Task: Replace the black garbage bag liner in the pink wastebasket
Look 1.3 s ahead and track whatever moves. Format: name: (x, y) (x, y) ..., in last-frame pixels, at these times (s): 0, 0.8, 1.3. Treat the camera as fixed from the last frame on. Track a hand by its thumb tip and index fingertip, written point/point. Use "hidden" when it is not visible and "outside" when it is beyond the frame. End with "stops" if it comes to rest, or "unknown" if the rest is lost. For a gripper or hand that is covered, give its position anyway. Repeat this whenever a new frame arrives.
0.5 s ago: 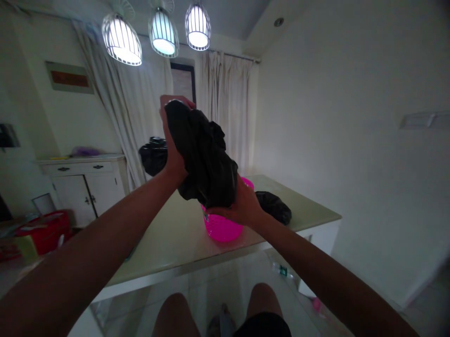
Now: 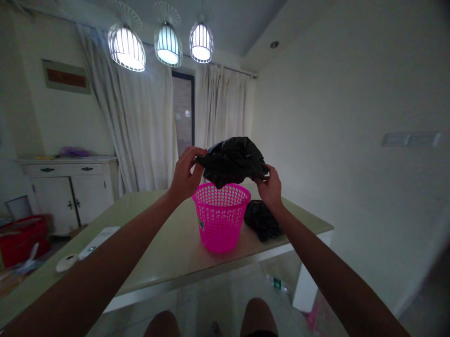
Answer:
black garbage bag: (232, 161) (224, 197) (219, 199)
left hand: (204, 160)/(207, 159) (187, 213)/(192, 207) (192, 192)/(188, 195)
right hand: (256, 177)/(262, 165) (261, 202)/(256, 194) (243, 196)/(242, 196)

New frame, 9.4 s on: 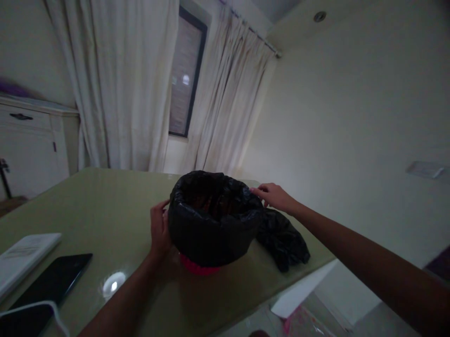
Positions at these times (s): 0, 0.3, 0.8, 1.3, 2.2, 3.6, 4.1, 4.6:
black garbage bag: (213, 218) (215, 219) (231, 208) (230, 163) (73, 132) (113, 215) stops
black garbage bag: (281, 238) (281, 238) (281, 238) (281, 238) (281, 238) (323, 133) (251, 210) (246, 217)
pink plastic wastebasket: (204, 266) outside stops
left hand: (168, 209)/(168, 200) (176, 211)/(173, 190) (197, 180)/(192, 178) (172, 131)/(171, 133) (91, 192)/(83, 179) (238, 236)/(219, 259) (209, 187)/(209, 193) (201, 190)/(201, 189)
right hand: (249, 188)/(256, 198) (249, 195)/(258, 199) (259, 158)/(259, 158) (261, 115)/(255, 120) (233, 132)/(233, 114) (384, 79)/(335, 89) (236, 187)/(240, 179) (250, 209)/(255, 208)

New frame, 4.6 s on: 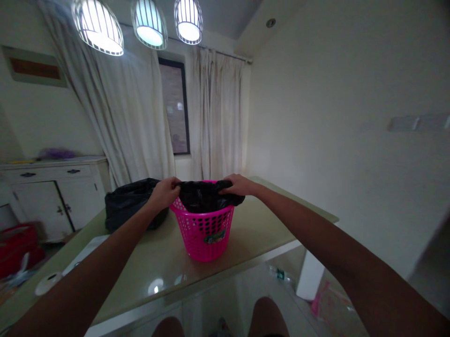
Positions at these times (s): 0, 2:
black garbage bag: (209, 196) (188, 229)
left hand: (182, 187)/(183, 187) (142, 219)/(148, 213)
right hand: (217, 193)/(224, 191) (237, 227)/(236, 194)

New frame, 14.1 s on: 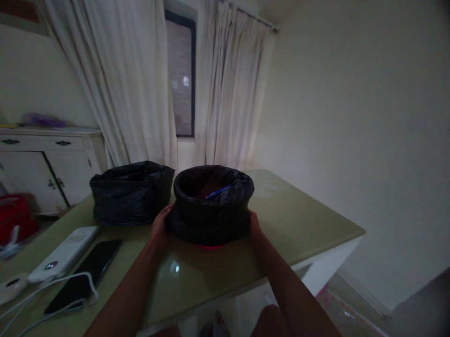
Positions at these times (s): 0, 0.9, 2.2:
black garbage bag: (212, 204) (219, 211) (238, 218)
left hand: (173, 208)/(174, 205) (184, 236)/(184, 220) (252, 261)/(229, 263)
right hand: (239, 209)/(237, 213) (243, 236)/(240, 245) (245, 179)/(248, 190)

